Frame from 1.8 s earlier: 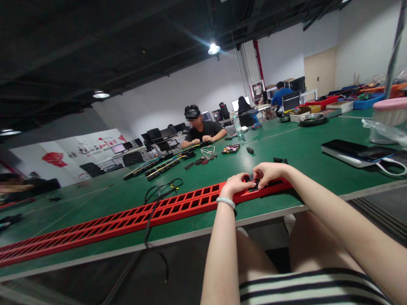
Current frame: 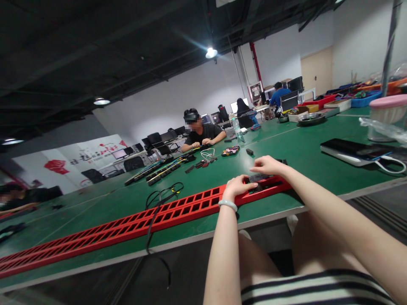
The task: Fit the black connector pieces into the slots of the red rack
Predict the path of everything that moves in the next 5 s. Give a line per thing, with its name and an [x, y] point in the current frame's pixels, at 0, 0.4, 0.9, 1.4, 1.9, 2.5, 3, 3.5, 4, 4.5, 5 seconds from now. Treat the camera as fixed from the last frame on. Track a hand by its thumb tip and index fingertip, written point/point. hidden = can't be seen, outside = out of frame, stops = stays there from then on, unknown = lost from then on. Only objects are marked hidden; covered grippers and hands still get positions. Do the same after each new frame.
black connector piece: hidden [267, 167] [266, 165] [267, 166] [267, 166] [268, 166] [265, 160] [257, 168] [262, 181] stops
right hand: [253, 171]/[257, 172] [271, 159]/[271, 159] [266, 166]/[264, 167] [266, 167]/[266, 170] [266, 167]/[266, 168] [268, 167]/[268, 166] [262, 167]/[264, 161] [257, 174]/[257, 167] [268, 190]/[262, 179] [268, 193]/[262, 181] [267, 192]/[262, 183]

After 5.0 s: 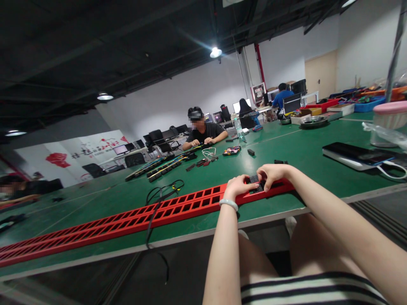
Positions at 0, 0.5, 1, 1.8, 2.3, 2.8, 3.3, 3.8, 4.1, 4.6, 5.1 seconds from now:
black connector piece: hidden hidden hidden [277, 163] [277, 163] [277, 163] [278, 163] [277, 162] [277, 162] [279, 156] [295, 152]
right hand: [268, 192]/[263, 183] [268, 193]/[263, 182] [268, 193]/[263, 183] [265, 193]/[262, 185] [262, 198]/[258, 185] [273, 186]/[264, 177] [284, 166]/[277, 162] [278, 166]/[277, 165] [278, 164]/[278, 165] [283, 161]/[281, 159] [291, 154]/[295, 151]

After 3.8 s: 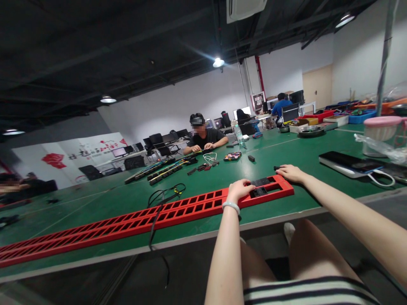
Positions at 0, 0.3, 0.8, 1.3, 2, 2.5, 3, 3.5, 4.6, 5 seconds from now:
black connector piece: [277, 168] [277, 168] [279, 162] [294, 159] [293, 160] [290, 163] [282, 167] [285, 167] stops
right hand: [278, 171]/[277, 171] [278, 170]/[278, 171] [283, 167]/[281, 165] [290, 161]/[294, 158] [291, 163]/[291, 159] [287, 167]/[287, 164] [282, 172]/[281, 169] stops

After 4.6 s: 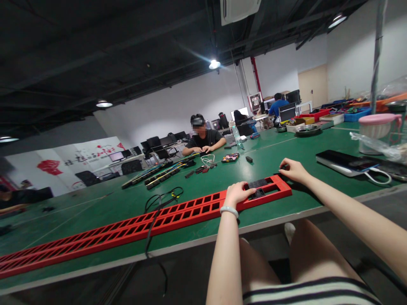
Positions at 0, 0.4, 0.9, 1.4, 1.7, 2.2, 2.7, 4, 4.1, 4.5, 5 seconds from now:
black connector piece: [285, 168] [284, 168] [283, 168] [282, 169] [279, 171] [273, 175] [263, 184] [264, 190] stops
right hand: [281, 171]/[282, 169] [281, 171]/[282, 169] [280, 171]/[277, 167] [279, 172]/[275, 167] [278, 174]/[274, 170] [274, 177]/[269, 174] [267, 190]/[260, 185] [267, 197]/[260, 188] stops

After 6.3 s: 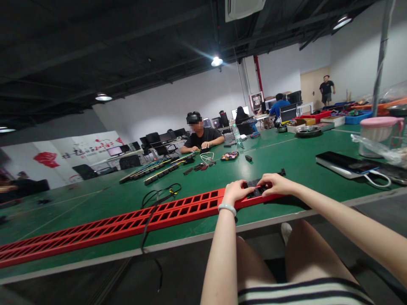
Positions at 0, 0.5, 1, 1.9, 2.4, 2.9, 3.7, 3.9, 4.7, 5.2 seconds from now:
black connector piece: hidden hidden hidden hidden [278, 171] [276, 172] [274, 175] [273, 177] [269, 185] [269, 188]
right hand: [265, 196]/[258, 187] [268, 195]/[260, 187] [267, 195]/[261, 188] [275, 175]/[269, 173] [279, 177]/[275, 174] unknown

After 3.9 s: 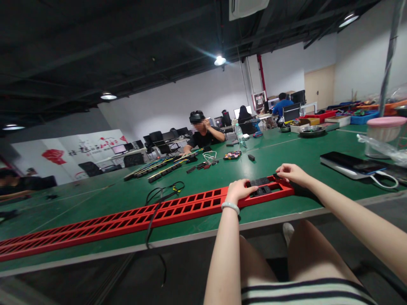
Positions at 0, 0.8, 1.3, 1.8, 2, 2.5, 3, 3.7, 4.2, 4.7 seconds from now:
black connector piece: [276, 175] [273, 184] [272, 186] [271, 187] [272, 187] [271, 187] [272, 186] [271, 187] [272, 187] [275, 186]
right hand: [278, 175]/[282, 175] [277, 190]/[272, 180] [275, 192]/[268, 182] [274, 192]/[268, 184] [274, 192]/[268, 184] [274, 192]/[268, 184] [274, 192]/[268, 184] [275, 192]/[269, 185] [275, 188]/[270, 185] [286, 175]/[281, 172]

